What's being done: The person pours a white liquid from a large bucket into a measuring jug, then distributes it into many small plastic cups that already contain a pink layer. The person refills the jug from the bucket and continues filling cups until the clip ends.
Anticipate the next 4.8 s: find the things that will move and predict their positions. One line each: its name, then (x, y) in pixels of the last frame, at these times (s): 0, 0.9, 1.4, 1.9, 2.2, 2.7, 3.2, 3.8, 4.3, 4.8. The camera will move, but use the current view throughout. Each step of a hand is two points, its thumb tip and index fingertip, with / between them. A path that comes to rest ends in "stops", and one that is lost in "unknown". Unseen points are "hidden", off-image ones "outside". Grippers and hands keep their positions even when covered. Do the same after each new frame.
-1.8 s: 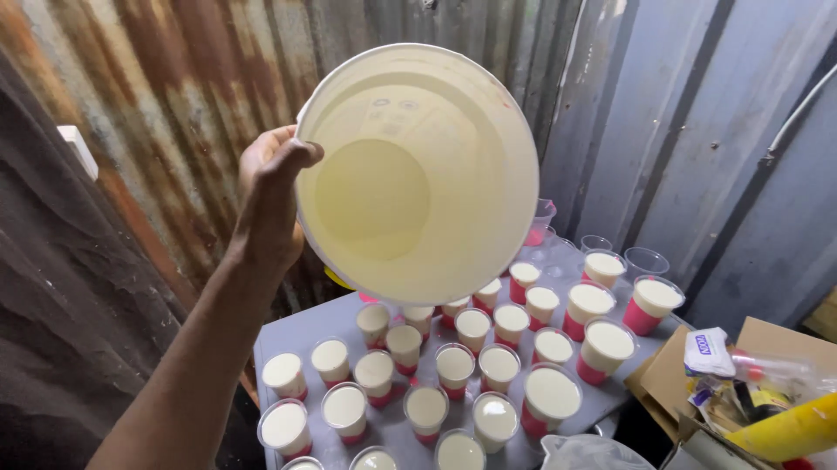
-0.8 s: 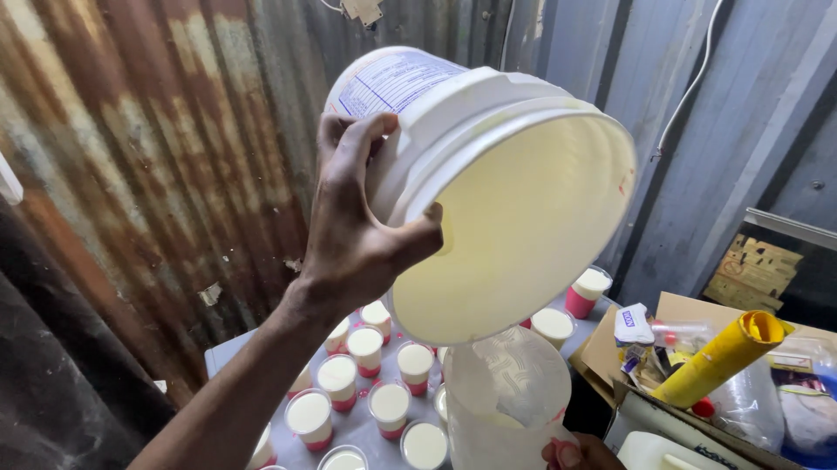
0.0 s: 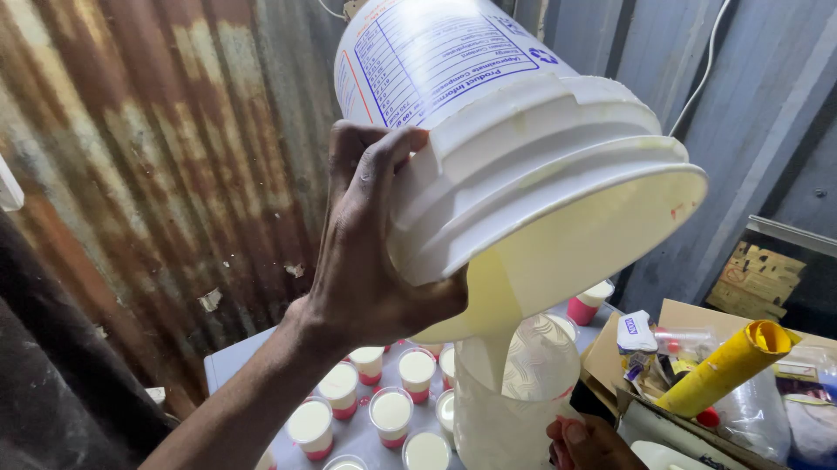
large white bucket with yellow handle: (504, 157) (583, 171) (596, 209) (609, 224) (623, 234) (543, 212) (323, 138) (198, 121) (168, 124) (115, 159)
large patterned translucent measuring jug: (515, 396) (545, 417) (556, 438) (567, 448) (577, 455) (538, 412) (332, 310) (220, 262) (229, 269) (234, 294)
left hand: (456, 273)/(427, 145) (519, 315)/(489, 165) (533, 325)/(499, 184) (549, 340)/(509, 199) (567, 344)/(521, 204) (476, 267)/(436, 151) (274, 187)/(199, 97) (180, 190)/(93, 101) (200, 204)/(95, 125) (202, 252)/(103, 190)
right hand: (574, 417)/(559, 420) (598, 449)/(577, 450) outside outside outside (609, 433)/(595, 426) (419, 300)/(419, 324) (306, 264)/(307, 279) (307, 266)/(309, 282) (276, 284)/(280, 298)

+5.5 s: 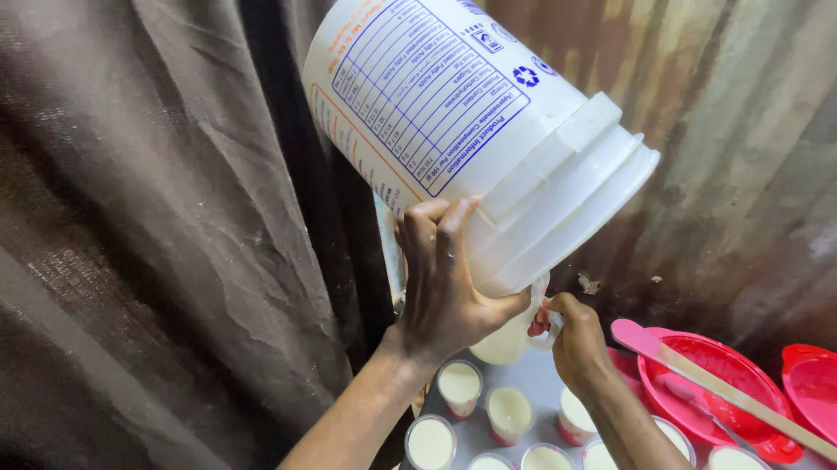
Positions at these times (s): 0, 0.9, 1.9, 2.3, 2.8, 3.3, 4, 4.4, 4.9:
large white bucket with yellow handle: (471, 137) (469, 138) (461, 125) (440, 114) (436, 113) (434, 113) (441, 114) (436, 113) (431, 114)
metal spoon coated in pink: (706, 413) (706, 413) (706, 413) (706, 413) (706, 413) (735, 422) (747, 428) (740, 424) (753, 426)
left hand: (528, 282)/(472, 199) (520, 294)/(464, 212) (517, 272)/(447, 204) (531, 279)/(456, 205) (535, 284)/(457, 206) (535, 284)/(456, 208) (525, 280)/(450, 207) stops
right hand: (551, 304)/(542, 320) (537, 314)/(535, 324) (601, 337)/(600, 344) (749, 430)/(760, 436) (740, 446)/(745, 439) (802, 447)/(798, 446) outside/(785, 457) (799, 457)/(781, 446) outside/(819, 460)

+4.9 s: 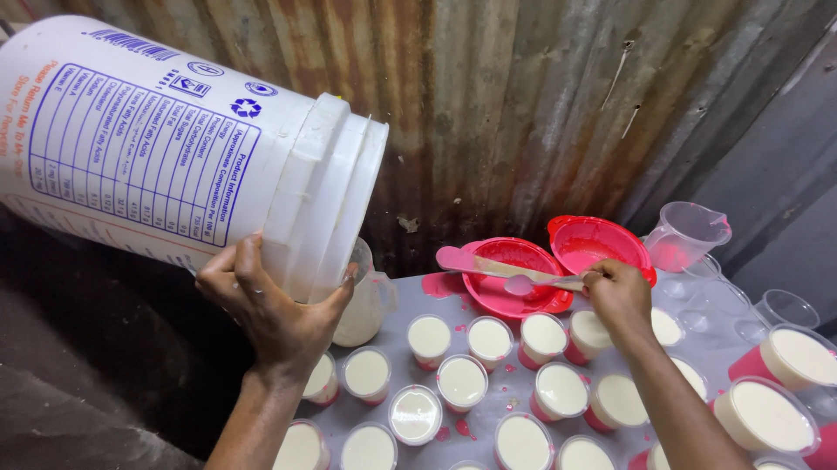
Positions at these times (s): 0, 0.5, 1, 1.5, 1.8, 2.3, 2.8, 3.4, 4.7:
large white bucket with yellow handle: (190, 157) (182, 165) (193, 166) (195, 160) (200, 158) (186, 162) (193, 198) (195, 201) (243, 214)
large patterned translucent measuring jug: (364, 300) (364, 300) (364, 300) (364, 300) (364, 300) (364, 300) (364, 300) (364, 300) (437, 199)
metal spoon coated in pink: (543, 283) (554, 272) (550, 259) (557, 264) (550, 269) (549, 270) (552, 296) (535, 294) (535, 294)
left hand: (354, 265)/(254, 238) (351, 280)/(254, 240) (332, 293)/(248, 243) (328, 295)/(248, 255) (332, 301)/(259, 259) (334, 299)/(262, 260) (301, 284)/(202, 257) (276, 285)/(170, 271) (185, 257)/(141, 273)
right hand: (590, 278)/(582, 281) (608, 274)/(602, 274) (600, 267)/(596, 264) (611, 263)/(603, 261) (600, 264)/(591, 263) (589, 258)/(580, 257) (581, 274)/(567, 282) (576, 274)/(587, 281) (507, 207)/(503, 214)

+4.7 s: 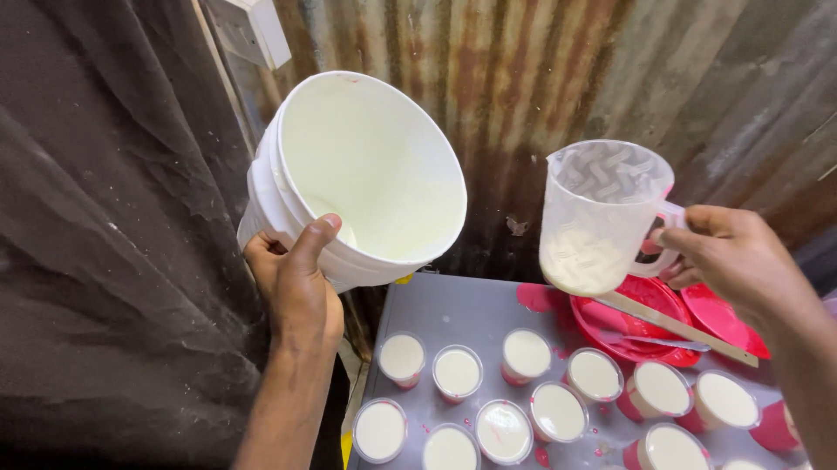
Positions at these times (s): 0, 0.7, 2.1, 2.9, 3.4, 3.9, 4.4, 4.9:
large white bucket with yellow handle: (356, 185) (400, 216) (378, 236) stops
large patterned translucent measuring jug: (602, 219) (669, 258) outside outside outside outside outside outside
small clear plastic cup: hidden hidden hidden hidden hidden outside outside (808, 441)
left hand: (328, 226)/(284, 231) (332, 224)/(331, 209) (315, 217)/(272, 205) outside outside outside outside/(810, 339) outside
right hand: (655, 238)/(645, 243) (742, 287)/(736, 293) outside outside outside outside outside outside

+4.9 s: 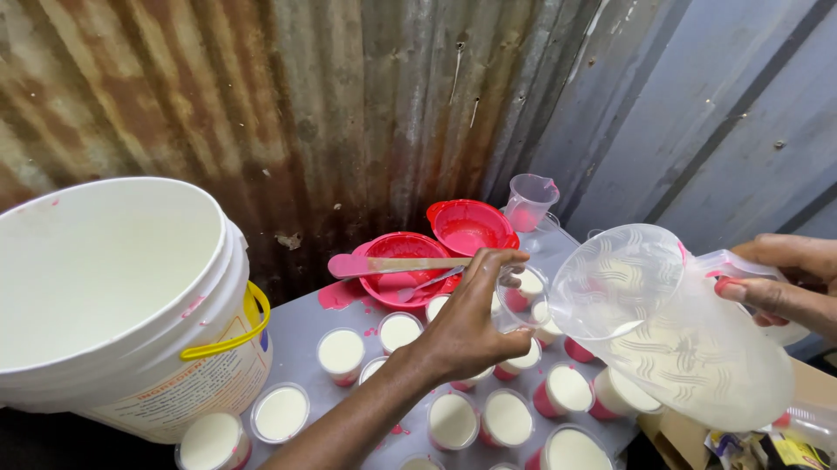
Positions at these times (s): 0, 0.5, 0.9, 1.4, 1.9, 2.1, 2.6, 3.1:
large patterned translucent measuring jug: (667, 326) (684, 326) (686, 315) (684, 307) (684, 305) (686, 303) (685, 300) (684, 296)
small clear plastic cup: (523, 298) (529, 317) stops
left hand: (525, 336)/(528, 262) (530, 360)/(537, 283) (536, 355)/(538, 282) (538, 357)/(538, 281) (540, 360)/(537, 279) (541, 361)/(533, 272) (543, 360)/(530, 270) (546, 356)/(527, 269)
right hand: (719, 287)/(717, 286) (696, 278)/(696, 286) (684, 268)/(694, 280) (678, 264)/(680, 271) (672, 259)/(679, 260) (672, 258)/(678, 254) (672, 255)/(674, 254) (669, 253)/(662, 243)

